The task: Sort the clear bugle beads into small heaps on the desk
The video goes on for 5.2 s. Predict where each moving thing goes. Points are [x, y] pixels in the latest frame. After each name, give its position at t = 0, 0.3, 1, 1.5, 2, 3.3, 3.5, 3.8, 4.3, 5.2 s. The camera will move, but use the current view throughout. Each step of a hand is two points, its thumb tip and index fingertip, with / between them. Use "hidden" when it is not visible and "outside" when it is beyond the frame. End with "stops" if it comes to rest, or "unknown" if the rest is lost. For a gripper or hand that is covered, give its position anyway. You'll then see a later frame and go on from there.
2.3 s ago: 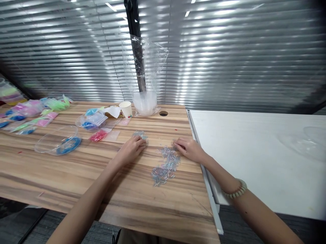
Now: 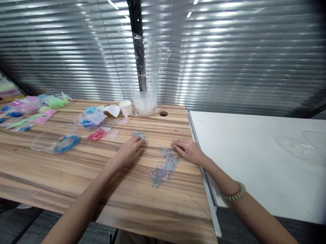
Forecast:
left hand: [144, 148]/[146, 146] [144, 148]/[146, 146] [145, 148]/[147, 146] [145, 147]/[147, 146] [145, 147]/[147, 146] [145, 148]/[147, 145] [146, 148]/[148, 145] [146, 149]/[148, 146] [146, 149]/[148, 147] [150, 150]/[153, 150]

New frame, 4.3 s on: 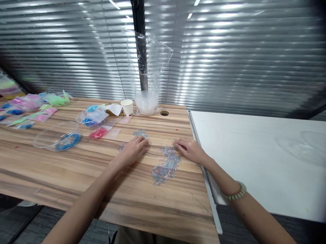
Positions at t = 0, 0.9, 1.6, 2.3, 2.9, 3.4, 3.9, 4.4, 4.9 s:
left hand: [148, 148]/[149, 146] [151, 149]/[154, 149] [151, 147]/[153, 150] [150, 149]/[154, 151] [150, 151]/[154, 154] [151, 153]/[155, 155] [150, 153]/[155, 156] [150, 154]/[156, 157] [152, 155]/[158, 158]
right hand: [177, 144]/[174, 147] [176, 145]/[173, 147] [177, 145]/[174, 146] [181, 143]/[176, 144] [182, 142]/[177, 142] [184, 141]/[179, 142] [187, 139]/[183, 139] [186, 139]/[182, 138] [187, 136]/[183, 136]

